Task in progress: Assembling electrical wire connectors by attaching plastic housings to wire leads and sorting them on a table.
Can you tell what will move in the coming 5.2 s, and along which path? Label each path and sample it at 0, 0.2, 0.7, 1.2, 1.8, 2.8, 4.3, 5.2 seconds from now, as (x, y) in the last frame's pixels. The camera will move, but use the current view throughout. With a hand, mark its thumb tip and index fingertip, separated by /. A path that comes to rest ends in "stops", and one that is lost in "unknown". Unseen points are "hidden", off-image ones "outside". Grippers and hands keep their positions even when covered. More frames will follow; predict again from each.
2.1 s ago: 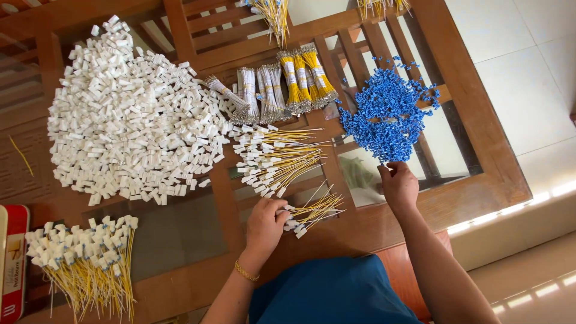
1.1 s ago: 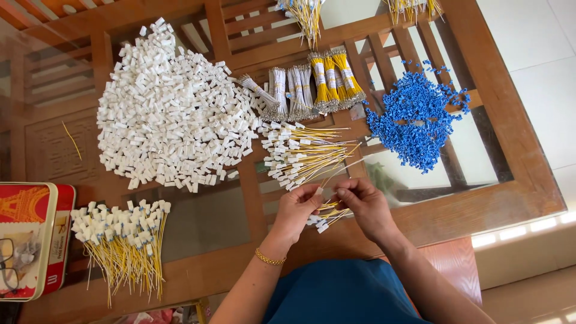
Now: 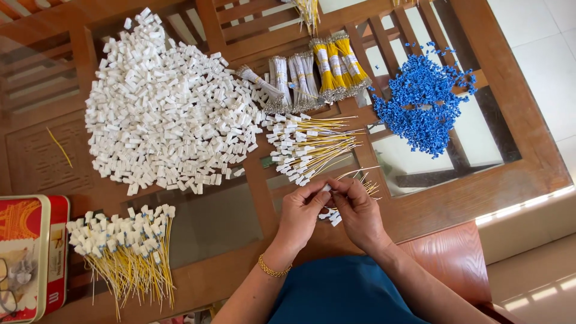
white connector with yellow and white leads: (345, 177) (345, 177) (333, 193) (333, 181) (326, 175) hidden hidden hidden
white connector with yellow and white leads: hidden hidden hidden hidden (321, 166) (320, 170) (329, 158) (336, 179)
left hand: (330, 194)/(330, 183) (327, 192)/(330, 184) (313, 208)/(312, 193) (314, 199)/(315, 190) (308, 183)/(303, 179) (319, 199)/(312, 184) (320, 197)/(318, 183) (323, 184)/(323, 175)
right hand: (332, 195)/(328, 181) (330, 200)/(326, 183) (406, 155)/(417, 160) (412, 155)/(419, 158) (335, 168)/(337, 160) (317, 189)/(315, 181) (326, 186)/(320, 178) (327, 189)/(323, 174)

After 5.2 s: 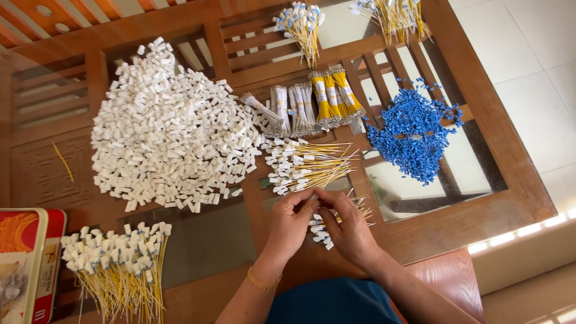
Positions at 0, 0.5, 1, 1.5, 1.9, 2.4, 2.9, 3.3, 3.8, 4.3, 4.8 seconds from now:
white connector with yellow and white leads: hidden hidden (320, 181) (328, 165) (333, 171) (333, 185) (332, 201) (332, 201) (332, 201) hidden hidden
white connector with yellow and white leads: hidden hidden hidden hidden hidden hidden hidden (316, 186) (321, 184) (332, 170) (328, 166)
left hand: (319, 203)/(319, 194) (304, 209)/(301, 200) (311, 194)/(308, 193) (320, 198)/(320, 185) (317, 198)/(320, 188) (320, 208)/(321, 199) (305, 208)/(301, 198) (305, 205)/(299, 200) (299, 199)/(298, 195) (315, 201)/(316, 188) (317, 200)/(317, 186)
right hand: (322, 208)/(319, 193) (404, 177)/(410, 175) (352, 189)/(357, 184) (321, 189)/(322, 182) (322, 195)/(318, 182) (334, 205)/(328, 193) (393, 179)/(396, 174) (395, 173)/(392, 169) (383, 173)/(388, 175) (321, 193)/(322, 187) (320, 196)/(315, 185)

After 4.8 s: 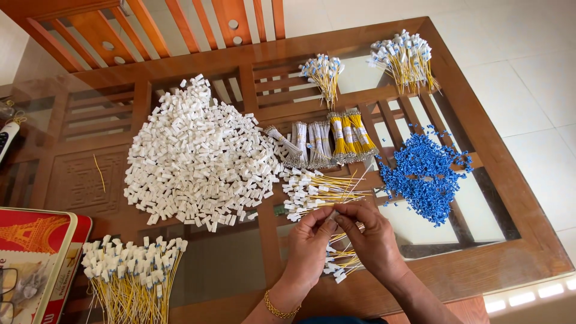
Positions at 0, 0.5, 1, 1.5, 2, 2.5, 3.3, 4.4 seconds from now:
white connector with yellow and white leads: (347, 193) (354, 193) (345, 234) (345, 232) hidden hidden hidden hidden
white connector with yellow and white leads: hidden hidden hidden (325, 215) (335, 209) (342, 209) (352, 231) (347, 232)
left hand: (336, 224)/(336, 210) (341, 220)/(342, 208) (327, 246)/(331, 236) (311, 231)/(309, 224) (325, 226)/(330, 218) (329, 233)/(334, 221) (331, 247)/(337, 240) (327, 201)/(326, 197)
right hand: (339, 220)/(335, 209) (345, 219)/(340, 209) (391, 207)/(395, 206) (385, 208)/(389, 208) (340, 224)/(337, 218) (336, 225)/(331, 220) (356, 242)/(348, 227) (398, 208)/(402, 206)

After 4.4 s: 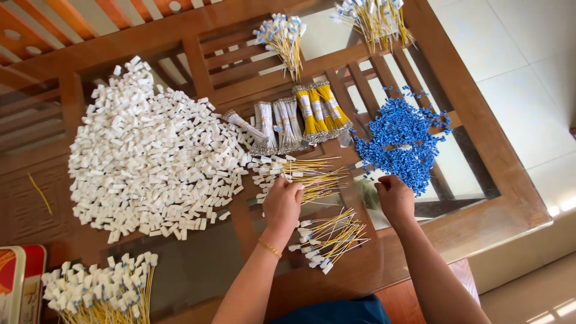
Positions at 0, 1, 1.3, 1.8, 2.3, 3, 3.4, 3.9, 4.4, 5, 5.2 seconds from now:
white connector with yellow and white leads: (311, 183) (317, 189) (319, 200) (323, 205) (317, 216) (325, 226) hidden hidden hidden hidden hidden
white connector with yellow and white leads: hidden hidden hidden hidden hidden (289, 203) (294, 199) (317, 203) (321, 208) (323, 219) (323, 213)
left hand: (302, 192)/(300, 188) (301, 236)/(298, 214) (301, 240)/(300, 223) (299, 235)/(301, 220) (301, 226)/(302, 217) (295, 225)/(285, 225) (288, 224)/(285, 224) (306, 242)/(311, 230) (308, 241)/(315, 231) (307, 231)/(302, 221) (296, 218)/(285, 210)
right hand: (377, 187)/(381, 183) (309, 224)/(307, 215) (307, 236)/(301, 224) (310, 234)/(306, 222) (317, 229)/(311, 212) (361, 180)/(365, 178) (334, 202)/(335, 196) (310, 234)/(307, 226) (314, 245)/(304, 233) (367, 182)/(371, 178) (363, 177)/(369, 176)

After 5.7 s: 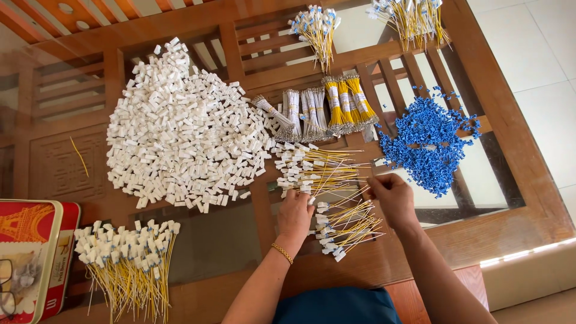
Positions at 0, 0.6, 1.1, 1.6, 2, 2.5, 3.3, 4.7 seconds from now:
white connector with yellow and white leads: (328, 186) (343, 183) (352, 191) (339, 218) (343, 213) hidden hidden hidden
left hand: (312, 207)/(307, 201) (334, 220)/(328, 204) (338, 221)/(335, 209) (325, 232)/(326, 216) (313, 196)/(310, 185) (315, 183)/(312, 178) (314, 181)/(309, 183) (318, 161)/(316, 159)
right hand: (367, 182)/(371, 183) (332, 211)/(335, 203) (337, 219)/(332, 206) (388, 184)/(390, 180) (387, 170)/(393, 172) (387, 172)/(395, 175) (355, 197)/(359, 194) (359, 198)/(360, 196)

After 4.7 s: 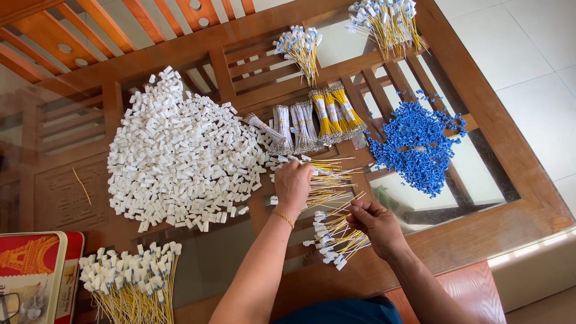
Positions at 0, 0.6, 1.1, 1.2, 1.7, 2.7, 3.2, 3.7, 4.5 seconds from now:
white connector with yellow and white leads: (322, 162) (322, 143) (329, 179) (329, 183) (337, 191) (334, 212) hidden hidden hidden
white connector with yellow and white leads: hidden hidden hidden hidden hidden (314, 205) (317, 183) (340, 189) (344, 197)
left hand: (310, 173)/(308, 171) (313, 155)/(313, 156) (325, 207)/(330, 196) (325, 210)/(331, 198) (323, 212)/(328, 204) (297, 213)/(295, 207) (299, 212)/(302, 201) (330, 227)/(327, 215) (332, 225)/(331, 214)
right hand: (352, 207)/(354, 205) (360, 191)/(358, 187) (329, 194)/(326, 188) (328, 201)/(324, 193) (336, 210)/(330, 198) (373, 193)/(379, 192) (326, 215)/(328, 207) (326, 219)/(325, 212) (330, 225)/(326, 212)

